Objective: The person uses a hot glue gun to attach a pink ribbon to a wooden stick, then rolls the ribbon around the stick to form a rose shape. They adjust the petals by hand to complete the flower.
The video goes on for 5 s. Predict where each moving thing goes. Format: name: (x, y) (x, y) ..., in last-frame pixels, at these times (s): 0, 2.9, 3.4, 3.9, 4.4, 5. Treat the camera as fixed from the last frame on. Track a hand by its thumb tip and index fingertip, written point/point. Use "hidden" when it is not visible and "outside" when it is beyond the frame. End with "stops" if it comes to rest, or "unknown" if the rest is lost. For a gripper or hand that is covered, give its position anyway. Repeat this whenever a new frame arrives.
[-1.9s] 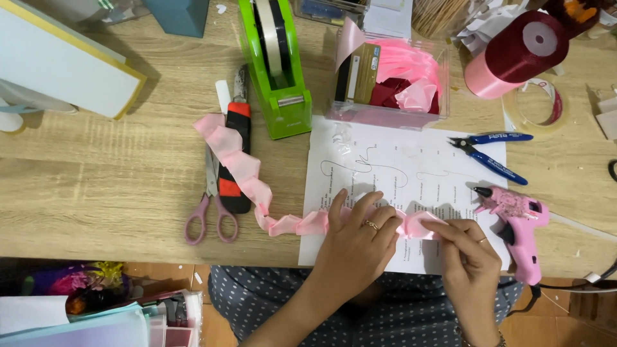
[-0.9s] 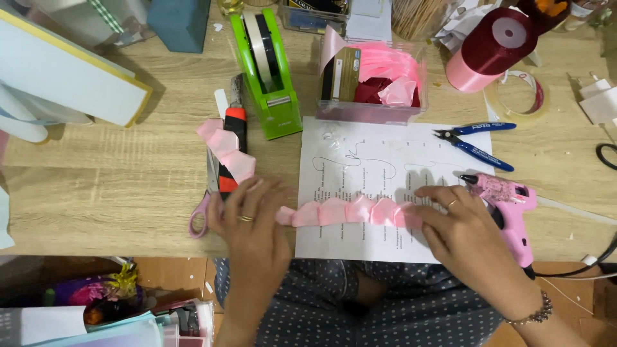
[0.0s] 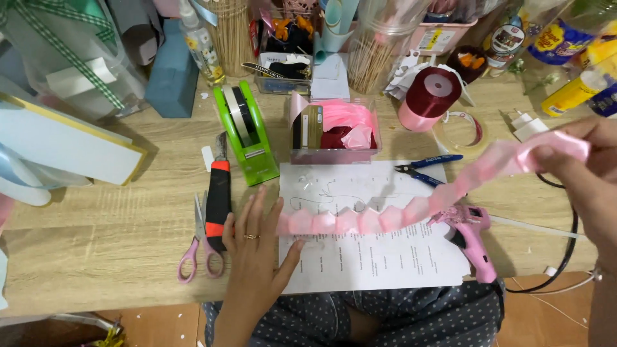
pink ribbon petal strip: (434, 203) (321, 204) (321, 204) (373, 184) (361, 186) (356, 187)
pink hot glue gun: (468, 224) (468, 224) (468, 224) (470, 216) (504, 232) (376, 263)
thin wooden stick: hidden outside (375, 230) (306, 187) (291, 192) (298, 189)
left hand: (300, 242)/(284, 204) (255, 249)/(254, 232) (341, 271)/(361, 257) (299, 227)/(312, 218) (286, 231)/(300, 224) (285, 234)/(292, 222)
right hand: (534, 152)/(542, 147) outside (412, 185)/(404, 182) (471, 238)/(486, 239) (477, 279)/(480, 271) (369, 290)/(357, 269)

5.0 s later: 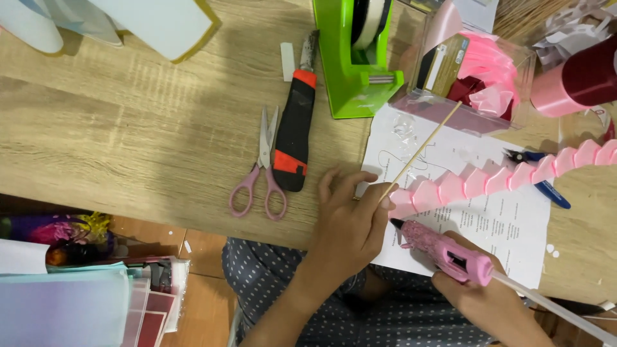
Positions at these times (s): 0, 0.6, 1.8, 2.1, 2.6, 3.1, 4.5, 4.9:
pink ribbon petal strip: (511, 179) (502, 180) (522, 181) (522, 181) (522, 181) (522, 181) (518, 195) (520, 198)
pink hot glue gun: (453, 256) (489, 247) (550, 247) stops
thin wooden stick: (419, 152) (420, 154) (416, 196) (484, 267) (448, 255) (417, 247) (438, 302) (438, 304)
left hand: (382, 203)/(393, 190) (380, 204)/(390, 193) (403, 253)/(423, 258) (460, 313)/(467, 324) (407, 298)/(418, 275) (365, 279)/(380, 268) (407, 269)/(412, 277) (412, 278)/(413, 284)
right hand: (433, 279)/(419, 251) (469, 272)/(482, 278) (553, 258)/(543, 284) (513, 292)/(510, 282) (454, 275)/(450, 263) (427, 264)/(416, 241) (441, 307)/(427, 284) (441, 309)/(428, 285)

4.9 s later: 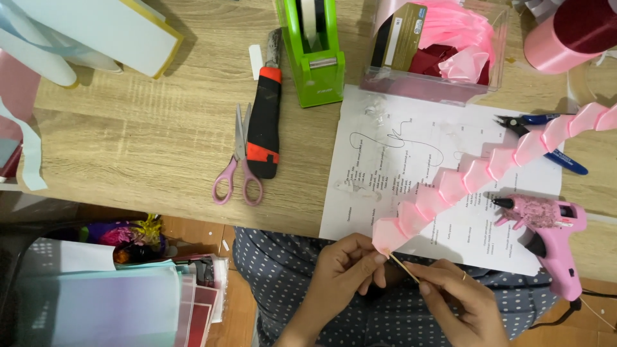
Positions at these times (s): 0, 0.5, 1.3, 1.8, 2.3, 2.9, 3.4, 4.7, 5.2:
thin wooden stick: (417, 280) (418, 284) (425, 275) (423, 276) (424, 277) (429, 275) (424, 278) (429, 272) (421, 272)
left hand: (382, 253)/(385, 260) (390, 255)/(380, 261) (390, 250)/(391, 249) (390, 248)/(391, 262) (392, 248)/(392, 261) (389, 250)/(393, 246) (392, 246)/(395, 250) (391, 248)/(389, 237) (384, 242)/(385, 254)
right hand: (422, 285)/(406, 261) (420, 287)/(407, 261) (426, 282)/(423, 271) (422, 283)/(419, 275) (426, 283)/(420, 276) (433, 279)/(425, 264) (430, 285)/(416, 268) (431, 277)/(427, 267) (426, 281)/(417, 270)

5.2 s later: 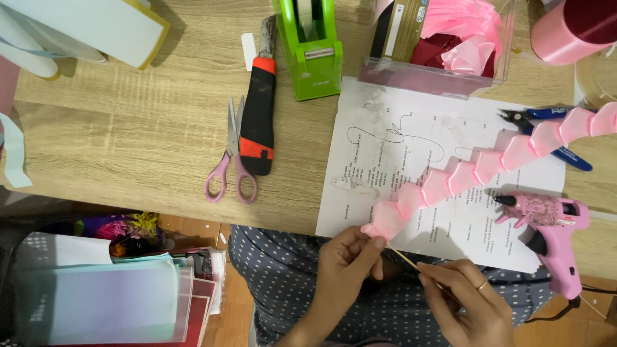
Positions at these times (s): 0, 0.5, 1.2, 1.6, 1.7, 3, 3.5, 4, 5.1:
thin wooden stick: (419, 271) (418, 271) (428, 258) (422, 261) (422, 262) (413, 275) (415, 275) (414, 275) (412, 271)
left hand: (382, 239)/(383, 252) (380, 236)/(377, 255) (380, 238)/(387, 224) (378, 232)/(387, 244) (377, 230)/(384, 255) (380, 240)/(387, 231) (385, 244)/(381, 229) stops
right hand: (425, 279)/(416, 269) (421, 275)/(412, 269) (436, 266)/(426, 252) (429, 269)/(418, 254) (427, 269)/(417, 254) (416, 277)/(403, 264) stops

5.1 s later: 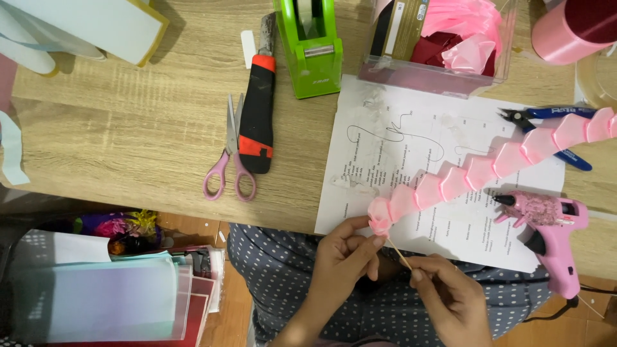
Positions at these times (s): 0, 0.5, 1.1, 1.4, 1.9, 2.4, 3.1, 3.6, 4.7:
pink ribbon petal strip: (495, 167) (493, 169) (492, 171) (494, 172) (490, 161) (488, 165) (480, 169) (469, 170) (473, 173)
pink hot glue gun: (551, 216) (551, 216) (551, 216) (551, 216) (548, 216) (556, 222) (455, 217) (415, 197) (465, 210)
thin wooden stick: (412, 270) (411, 271) (409, 273) (412, 278) (379, 247) (380, 252) (373, 260) (366, 264) (366, 266)
left hand: (380, 239)/(382, 223) (385, 238)/(380, 228) (380, 234)/(371, 251) (383, 245)/(375, 260) (358, 186)/(354, 180) (343, 179)/(340, 181) (342, 175)/(334, 178) (337, 174)/(331, 179) (335, 176)/(329, 180)
right hand: (416, 271)/(401, 261) (414, 272)/(400, 261) (413, 273)/(397, 262) (415, 276)/(400, 265) (557, 252)/(563, 239) (555, 257)/(576, 249) (437, 248)/(423, 224) (411, 229)/(410, 226) (447, 237)/(431, 220)

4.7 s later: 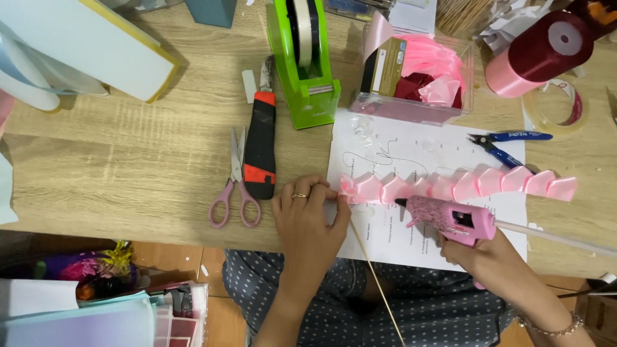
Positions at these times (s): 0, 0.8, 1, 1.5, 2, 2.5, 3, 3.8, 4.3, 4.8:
pink hot glue gun: (455, 220) (472, 226) (481, 227) (509, 230) (520, 222) (534, 222) (555, 221) (580, 217) (604, 219) (609, 225)
thin wooden stick: (376, 278) (375, 278) (373, 276) (375, 275) (374, 273) (373, 271) (375, 273) (376, 272) (374, 268) (373, 265)
right hand: (441, 246)/(425, 232) (457, 249)/(436, 236) (466, 253)/(442, 233) (493, 257)/(507, 261) (498, 244)/(504, 250) (514, 249)/(524, 254) (531, 242)/(531, 245) (549, 242)/(545, 240) (571, 248)/(576, 249) (576, 252)/(573, 251)

